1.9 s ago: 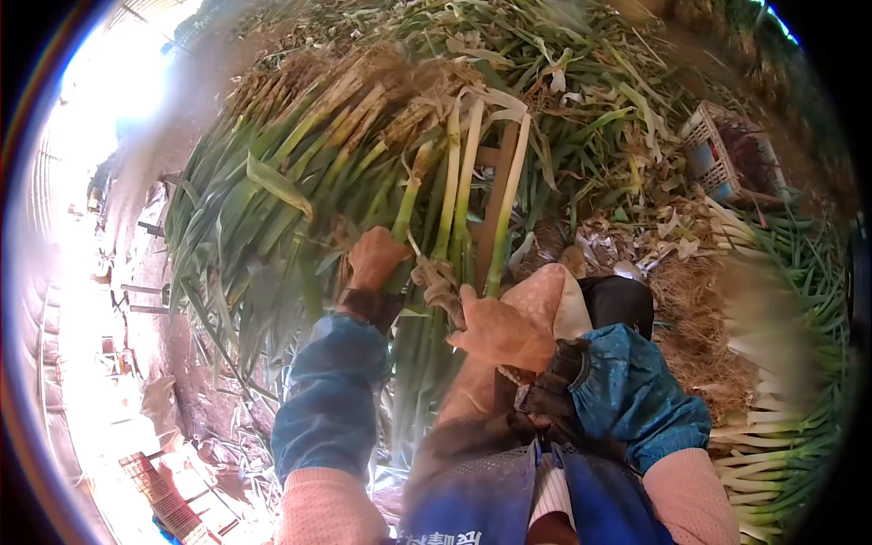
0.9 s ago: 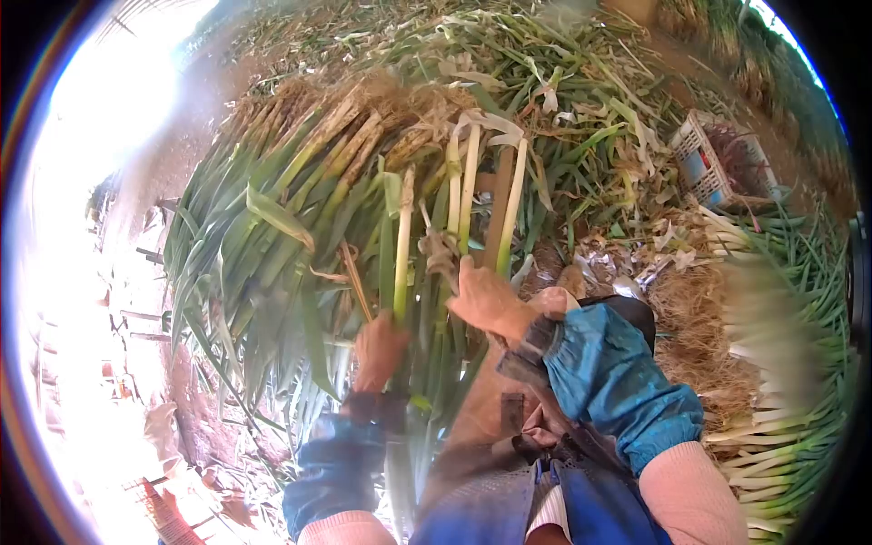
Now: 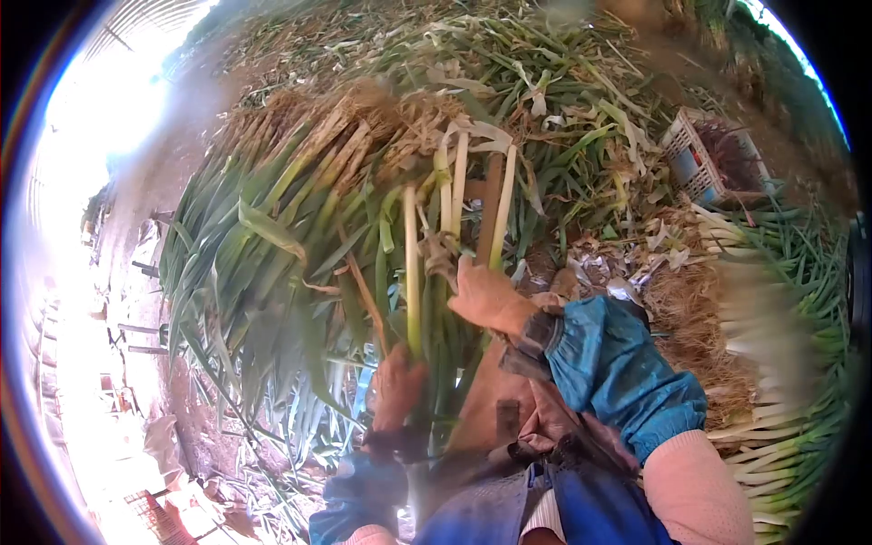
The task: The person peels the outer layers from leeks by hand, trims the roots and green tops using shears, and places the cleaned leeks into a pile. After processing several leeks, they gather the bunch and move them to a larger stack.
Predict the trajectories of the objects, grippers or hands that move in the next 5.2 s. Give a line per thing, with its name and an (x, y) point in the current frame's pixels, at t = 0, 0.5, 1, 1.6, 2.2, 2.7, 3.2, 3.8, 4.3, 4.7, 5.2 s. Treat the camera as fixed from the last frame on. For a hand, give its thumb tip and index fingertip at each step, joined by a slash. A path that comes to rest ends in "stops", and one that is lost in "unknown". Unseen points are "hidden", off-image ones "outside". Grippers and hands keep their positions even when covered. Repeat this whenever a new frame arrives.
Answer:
cloth-wrapped air blow gun: (440, 255) (450, 242) (436, 242) (461, 224) (452, 296) (434, 358) (431, 288) (431, 245) (463, 224) (451, 251) (417, 331)
leek: (414, 331) (475, 256) (481, 277) stops
leek: hidden hidden (380, 198) (408, 215) (396, 280) (393, 294) (388, 309) (396, 318) (431, 283) stops
slender leek: hidden hidden hidden hidden hidden hidden hidden hidden (386, 231) (390, 261) (379, 290)
left hand: (423, 363)/(407, 347) (475, 297)/(464, 287) (389, 216)/(388, 204) (424, 233)/(414, 229) (401, 293)/(385, 283) (389, 302)/(373, 295) (397, 319)/(385, 310) (402, 337)/(392, 321) (392, 239)/(383, 236) (391, 267)/(392, 263) (382, 290)/(370, 290)
right hand: (460, 292)/(473, 267) (468, 278)/(480, 252) (450, 278)/(465, 254) (465, 265)/(485, 247) (471, 354)/(487, 318) (455, 408)/(470, 374) (449, 328)/(464, 305) (446, 272)/(455, 256) (469, 266)/(487, 240) (461, 296)/(479, 270) (438, 379)/(452, 347)

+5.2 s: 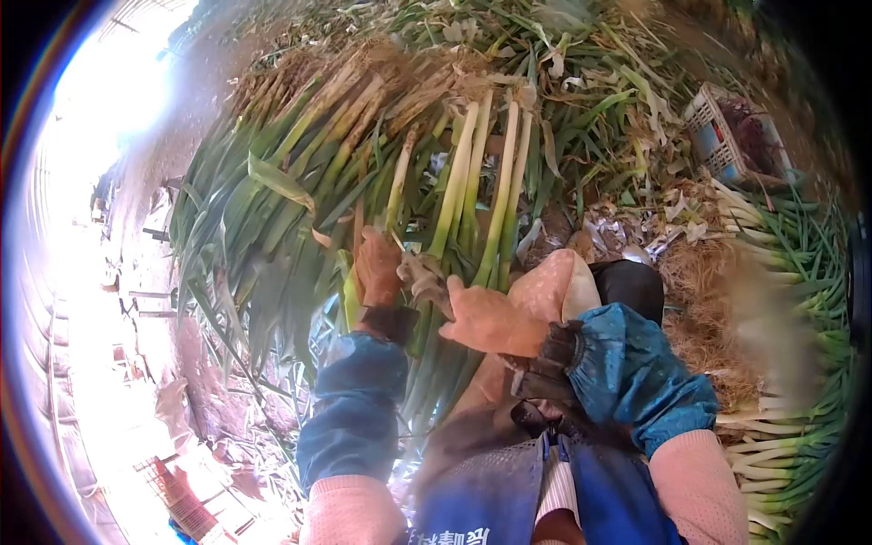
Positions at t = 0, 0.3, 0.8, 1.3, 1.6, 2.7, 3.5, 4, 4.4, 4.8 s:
cloth-wrapped air blow gun: (425, 279) (427, 293) (434, 262) (425, 229) (419, 216) (461, 200) (461, 197) (447, 237) (445, 251) (466, 222)
slender leek: (388, 238) (398, 244) (398, 248) (396, 276) (400, 287) (436, 210) stops
thick leek: hidden hidden hidden hidden hidden (411, 156) (421, 167) (414, 183) (404, 193) (406, 237)
left hand: (391, 239)/(379, 239) (406, 248)/(389, 247) (405, 259)/(393, 251) (403, 293)/(392, 277) (405, 303)/(397, 288) (404, 165)/(405, 164) (422, 189)/(419, 171) (400, 214)/(409, 199) (391, 226)/(398, 212) (399, 265)/(405, 263)
right hand: (445, 330)/(461, 298) (448, 343)/(466, 313) (447, 308)/(467, 283) (437, 264)/(449, 243) (432, 245)/(445, 229) (477, 241)/(491, 219) (475, 240)/(494, 216) (471, 288)/(486, 253) (468, 301)/(483, 265) (475, 268)/(492, 240)

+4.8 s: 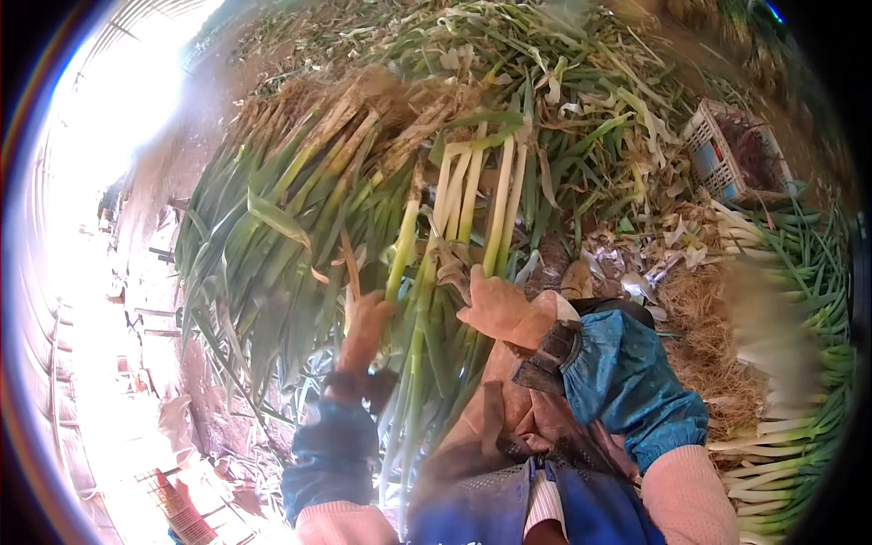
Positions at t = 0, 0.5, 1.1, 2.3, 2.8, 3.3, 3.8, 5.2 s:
cloth-wrapped air blow gun: (454, 266) (471, 253) (456, 215) (439, 238) (392, 301) (410, 278) (410, 275) (418, 248)
thick leek: (392, 286) (424, 245) (434, 284) (452, 259) stops
large leek: hidden hidden hidden (285, 283) (362, 295) (363, 290) (376, 281) (377, 269)
left hand: (390, 307)/(396, 305) (430, 258)/(429, 257) (433, 304)/(434, 300) (307, 305)/(276, 298) (408, 364)/(379, 351) (369, 301)/(356, 305) (393, 298)/(369, 290) (390, 284)/(374, 272)
right hand: (463, 312)/(480, 283) (482, 306)/(502, 274) (472, 249)/(484, 235) (453, 289)/(471, 256) (421, 350)/(427, 310) (430, 326)/(447, 295) (426, 329)/(444, 296) (430, 302)/(449, 271)

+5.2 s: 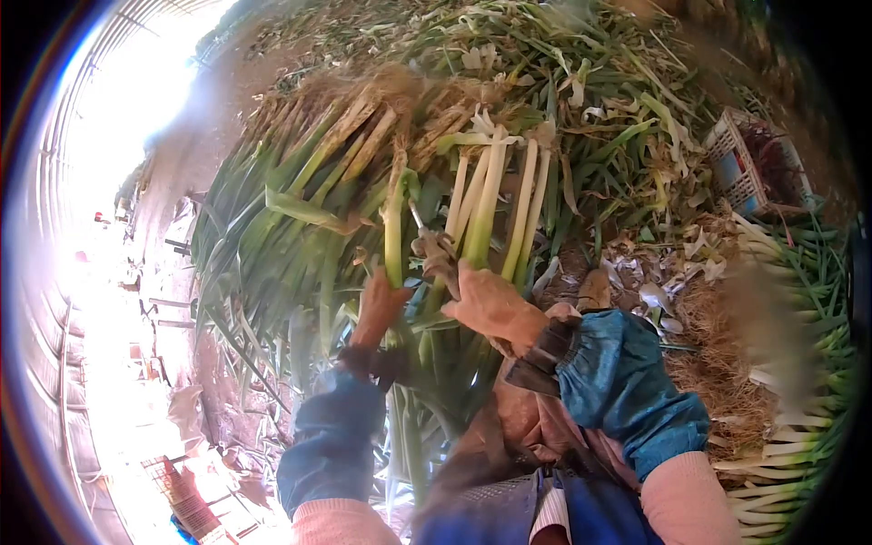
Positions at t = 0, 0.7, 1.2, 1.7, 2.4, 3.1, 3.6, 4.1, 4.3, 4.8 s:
cloth-wrapped air blow gun: (436, 256) (410, 300) (406, 309) (426, 288) (485, 203) (455, 224) (397, 293) (430, 297) (436, 271) (429, 263)
large leek: (394, 277) (387, 333) (394, 343) (404, 325) (464, 250) (454, 273) stops
leek: hidden hidden hidden hidden hidden (307, 255) (383, 275) (392, 294) (397, 293) (386, 239)
left hand: (406, 290)/(390, 277) (405, 344)/(402, 333) (410, 346)/(410, 332) (423, 337)/(415, 325) (473, 280)/(453, 262) (324, 273)/(296, 256) (412, 332)/(394, 319) (412, 323)/(402, 324) (413, 321)/(407, 321) (403, 240)/(387, 239)
right hand: (446, 312)/(467, 281) (432, 343)/(443, 313) (432, 350)/(441, 318) (442, 332)/(457, 300) (486, 248)/(509, 231) (460, 275)/(485, 251) (425, 339)/(433, 294) (453, 345)/(468, 315) (456, 315)/(470, 288) (449, 310)/(464, 284)

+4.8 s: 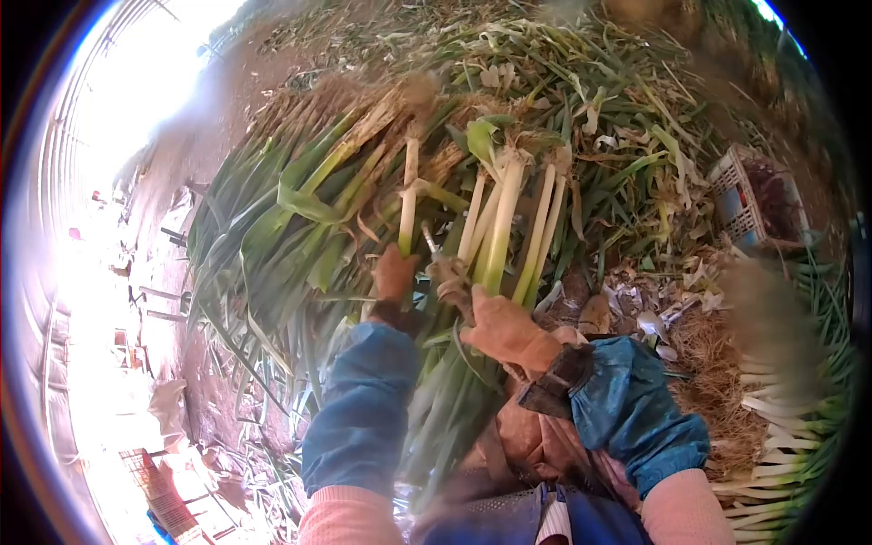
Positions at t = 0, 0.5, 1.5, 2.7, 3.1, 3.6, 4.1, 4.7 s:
cloth-wrapped air blow gun: (450, 281) (443, 289) (493, 243) (432, 332) (441, 297) (424, 299) (422, 310) (413, 300)
leek: (403, 252) (404, 302) (459, 292) (429, 282) stops
leek: hidden hidden hidden (387, 289) (384, 286) (374, 274) (397, 351) (409, 381)
thin leek: hidden hidden hidden (399, 286) (403, 263) stops
left hand: (417, 254)/(399, 252) (417, 317)/(405, 307) (475, 315)/(463, 300) (399, 369)/(401, 348) (380, 303)/(353, 293) (382, 290)/(369, 288) (404, 382)/(397, 377) (420, 418)/(410, 410)
right hand: (467, 330)/(483, 305) (464, 335)/(478, 307) (497, 292)/(521, 270) (458, 383)/(470, 341) (456, 353)/(475, 319) (444, 353)/(460, 319) (441, 359)/(455, 323) (436, 339)/(443, 313)

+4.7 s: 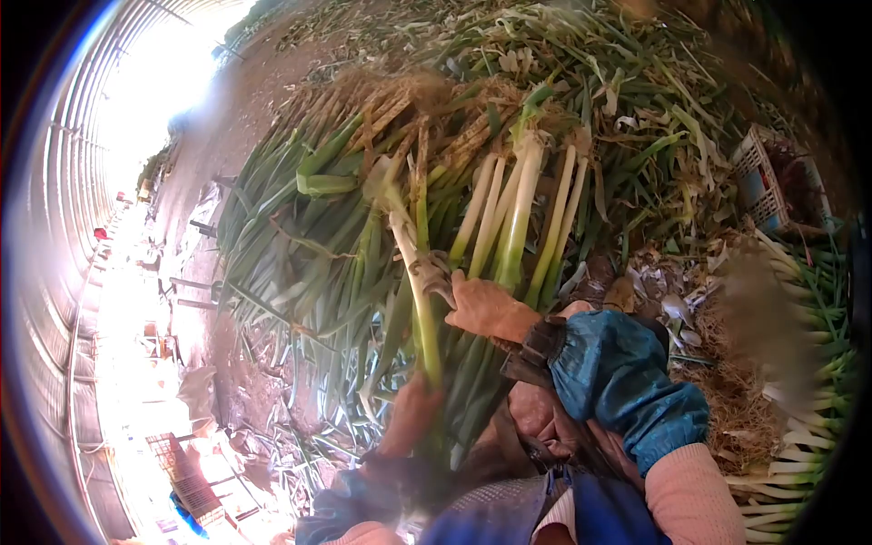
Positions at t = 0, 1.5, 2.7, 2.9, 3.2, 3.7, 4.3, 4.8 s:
cloth-wrapped air blow gun: (435, 275) (451, 291) (449, 289) (450, 297) (451, 309) (459, 309) (451, 304) (454, 275)
leek: (431, 354) (468, 287) stops
thin leek: (422, 236) (415, 263) (404, 282) (386, 289) (377, 305) (373, 328) (402, 291) (407, 269)
left hand: (440, 390)/(431, 383) (439, 288)/(431, 268) (416, 292)/(408, 285) (392, 292)/(402, 290) (379, 294)/(395, 296) (376, 312)/(392, 308) (417, 290)/(411, 287) (428, 272)/(427, 266)
right hand: (456, 312)/(464, 288) (466, 339)/(484, 311) (464, 340)/(482, 310) (465, 347)/(482, 315) (469, 354)/(484, 322) (474, 356)/(489, 323) (466, 350)/(484, 318) (467, 324)/(485, 292)

